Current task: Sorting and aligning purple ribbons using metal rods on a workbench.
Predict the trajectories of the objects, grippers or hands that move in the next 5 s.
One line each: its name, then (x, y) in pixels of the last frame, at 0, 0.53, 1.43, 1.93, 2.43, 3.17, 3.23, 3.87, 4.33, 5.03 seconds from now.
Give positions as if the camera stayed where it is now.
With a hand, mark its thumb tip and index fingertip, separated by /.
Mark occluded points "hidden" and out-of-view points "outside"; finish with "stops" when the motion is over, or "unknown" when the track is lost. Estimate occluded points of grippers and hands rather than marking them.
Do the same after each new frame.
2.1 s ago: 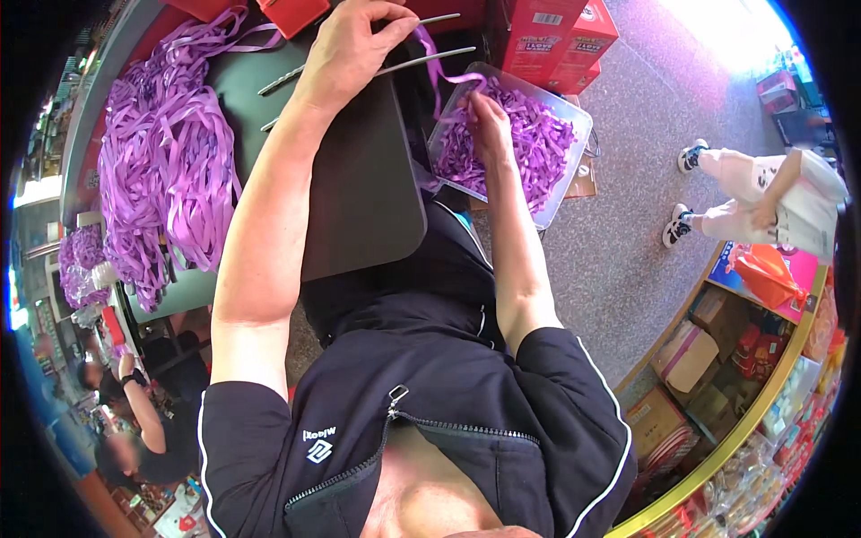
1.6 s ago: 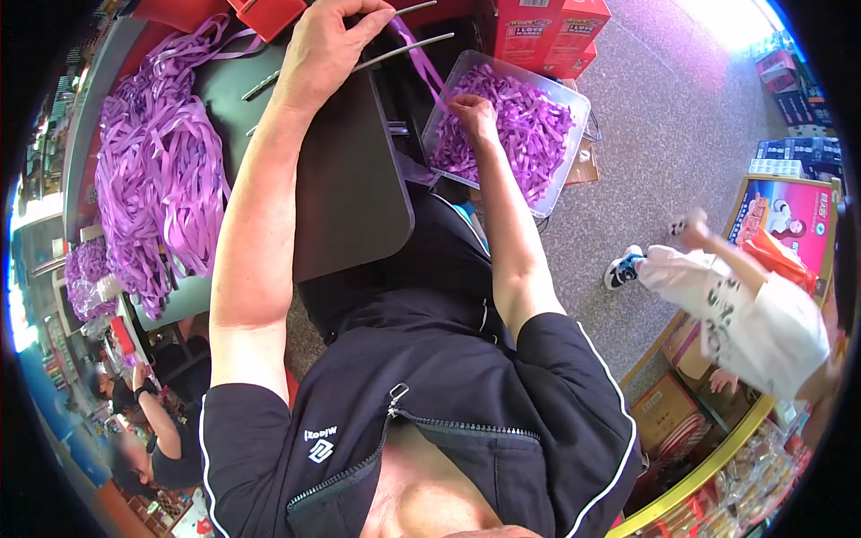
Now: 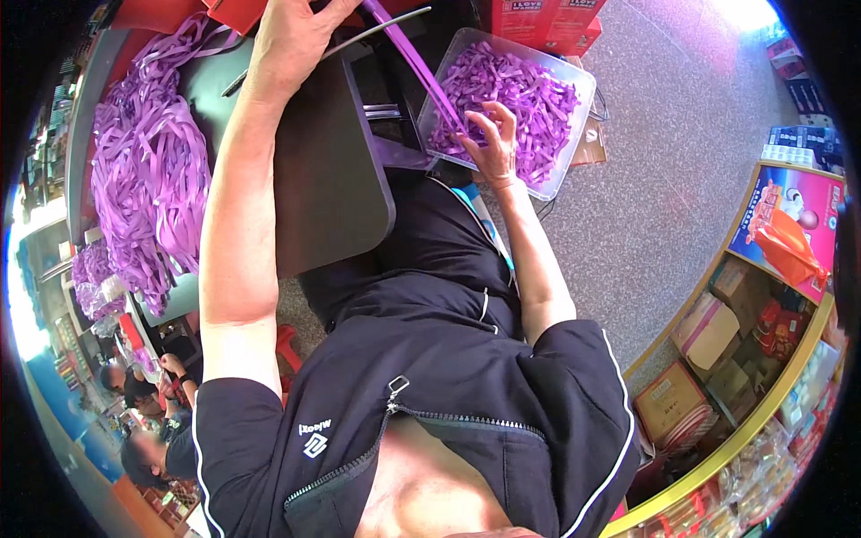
purple ribbon lanyard: (420, 70) (429, 84) (438, 148) (365, 43) (437, 155) (446, 151) (443, 150) outside (438, 6) (416, 73)
left hand: outside outside outside outside outside outside outside outside (376, 2)/(383, 2) (365, 5)/outside
right hand: (458, 136)/(468, 114) (478, 172)/(481, 163) (464, 308)/(470, 301) (167, 313)/(153, 239) (454, 348)/(473, 329) (463, 336)/(469, 322) (457, 352)/(466, 333) unknown

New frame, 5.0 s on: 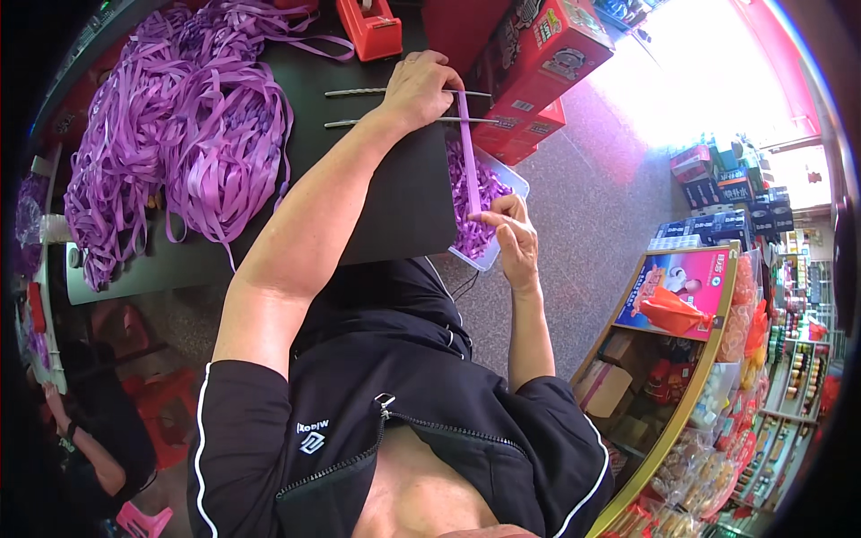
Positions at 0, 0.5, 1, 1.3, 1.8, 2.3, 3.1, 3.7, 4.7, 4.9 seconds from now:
purple ribbon lanyard: (468, 155) (481, 107) (462, 106) (460, 110) (466, 114) (463, 106) (466, 113) (458, 110) stops
piece of clear tape: hidden hidden hidden hidden hidden hidden hidden (397, 22) (399, 18) (405, 39)
left hand: (442, 93)/(457, 87) (443, 93)/(457, 88) (442, 92)/(453, 84) (446, 94)/(458, 89) (447, 88)/(453, 74) (450, 62)/(468, 82) (430, 59)/(462, 74) (421, 57)/(456, 72) (420, 55)/(474, 59) (415, 58)/(467, 69)
right hand: (496, 227)/(477, 217) (563, 84)/(512, 75) (485, 61)/(451, 79) (484, 136)/(473, 135) (490, 113)/(467, 131) (493, 102)/(467, 129) outside/(387, 9) (407, 18)/(409, 27) (402, 20)/(407, 29) (407, 35)/(409, 44)

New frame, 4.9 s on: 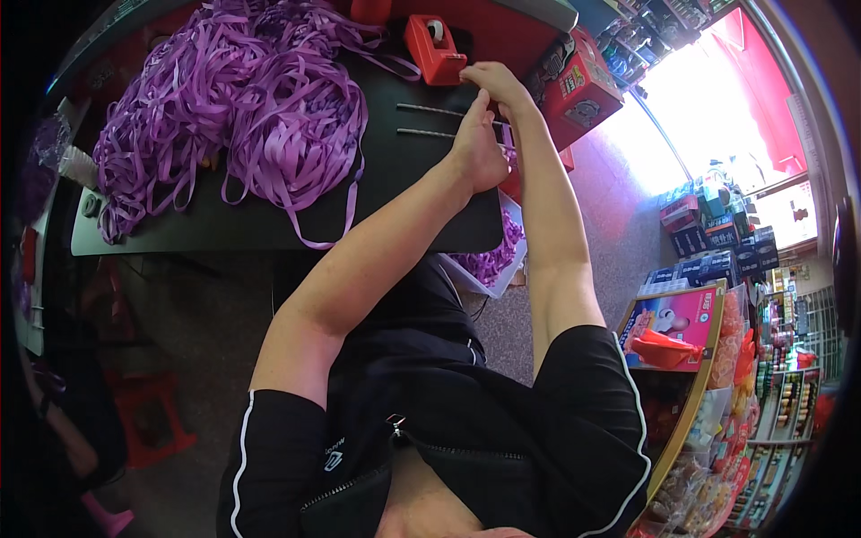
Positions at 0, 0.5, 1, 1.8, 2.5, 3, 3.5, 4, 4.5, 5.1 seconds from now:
piece of clear tape: (461, 75) (526, 116) (527, 128) (525, 135) (504, 131) (503, 132) hidden hidden hidden hidden
left hand: (482, 89)/(515, 107) (496, 103)/(507, 106) (517, 128)/(519, 131) unknown
right hand: (465, 71)/(463, 80) (553, 116)/(532, 123) (541, 135)/(521, 130) (533, 136)/(528, 137) (506, 132)/(503, 137) (501, 135)/(511, 141) (520, 122)/(521, 128) (497, 143)/(478, 133) (504, 146)/(491, 140) (525, 132)/(508, 139)

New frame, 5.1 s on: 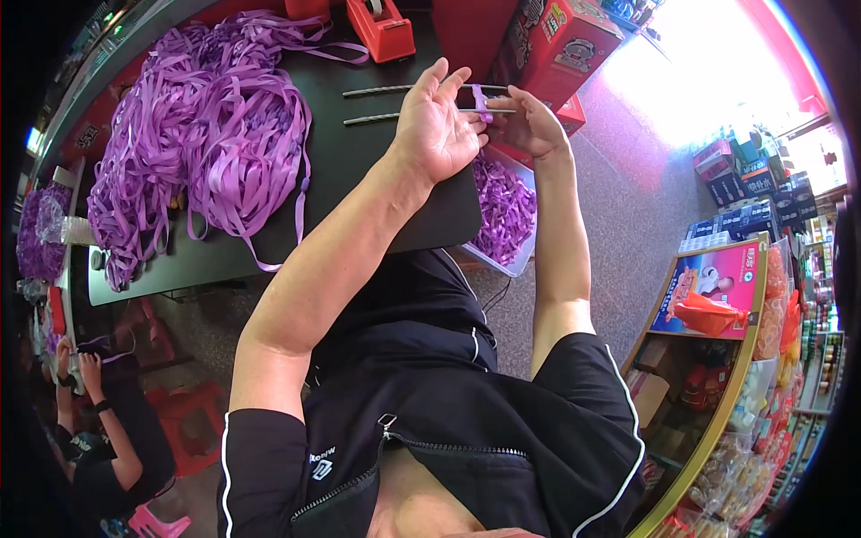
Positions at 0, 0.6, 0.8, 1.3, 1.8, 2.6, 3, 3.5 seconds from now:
right hand: (506, 90)/(486, 101) (526, 81)/(513, 105) (514, 84)/(505, 104) (481, 110)/(472, 112) (470, 101)/(463, 95) (476, 97)/(493, 94) (491, 89)/(493, 93) (494, 92)/(492, 97)

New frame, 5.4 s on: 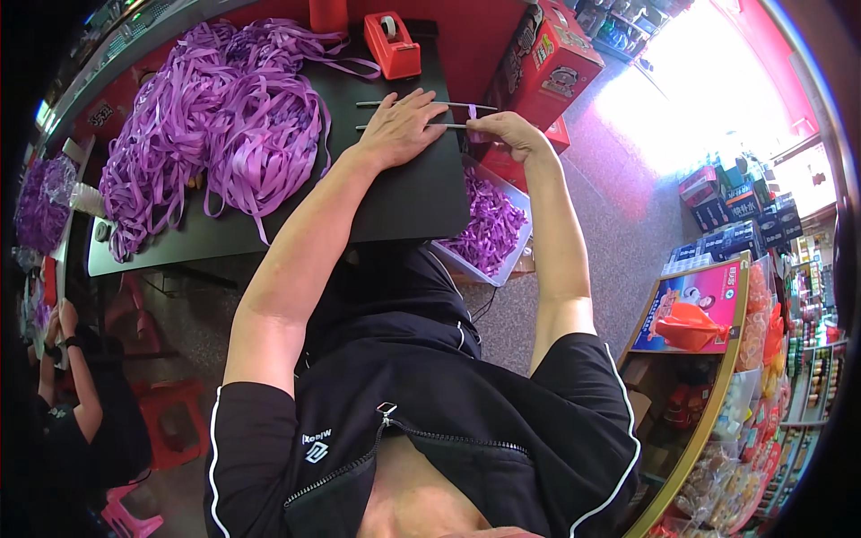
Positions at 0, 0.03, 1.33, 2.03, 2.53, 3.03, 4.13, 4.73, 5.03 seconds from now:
purple ribbon lanyard: (472, 117) (474, 117) (481, 123) (488, 123) (527, 164) hidden hidden hidden hidden
purple ribbon lanyard: hidden hidden hidden hidden hidden hidden (322, 269) (267, 91) (315, 80)
left hand: (441, 128)/(441, 104) (441, 128)/(441, 104) (442, 129)/(442, 106) (441, 129)/(442, 106) (450, 128)/(453, 101) (567, 334)/(583, 324) (295, 313)/(297, 310) (254, 271)/(250, 260) (279, 159)/(281, 120)
right hand: (471, 121)/(469, 130) (472, 122)/(471, 130) (491, 113)/(489, 124) (488, 102)/(482, 103) (530, 149)/(522, 152) (515, 262)/(512, 262) (319, 189)/(312, 186) outside outside

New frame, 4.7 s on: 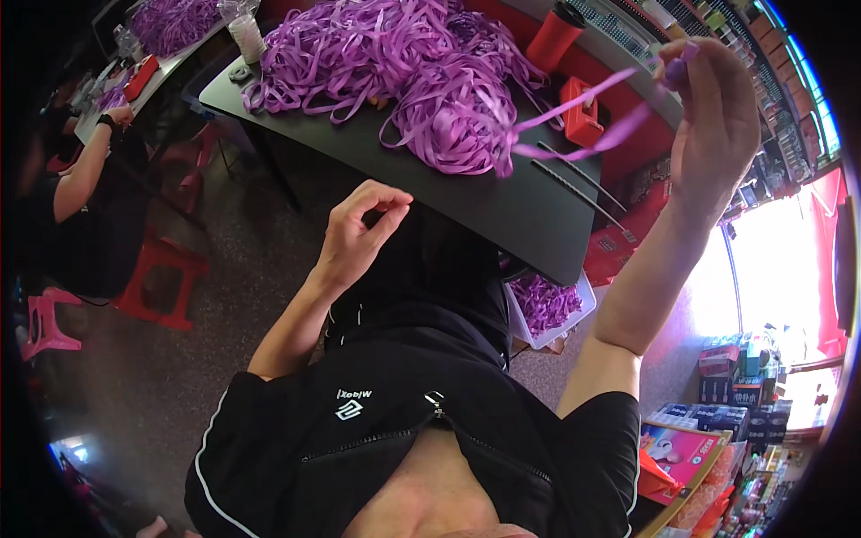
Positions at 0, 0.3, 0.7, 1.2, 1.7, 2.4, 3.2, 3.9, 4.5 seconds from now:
purple ribbon lanyard: (592, 118) (596, 129) (603, 168) (633, 245) (641, 282) (615, 256) (592, 215) (588, 215) (584, 217)
left hand: (404, 209)/(409, 199) (485, 142)/(514, 118) (534, 103)/(532, 99) (541, 98)/(553, 78) (674, 262)/(670, 268) (653, 235)/(647, 233) (613, 184)/(613, 182) (605, 192)/(602, 189) (605, 195)/(603, 191)
right hand: (714, 69)/(708, 45) (714, 93)/(707, 77) (695, 137)/(691, 124) (684, 211)/(683, 205) (699, 261)/(701, 254) (649, 246)/(645, 239) (601, 210)/(599, 207) (599, 208)/(599, 199) (566, 233)/(564, 231)

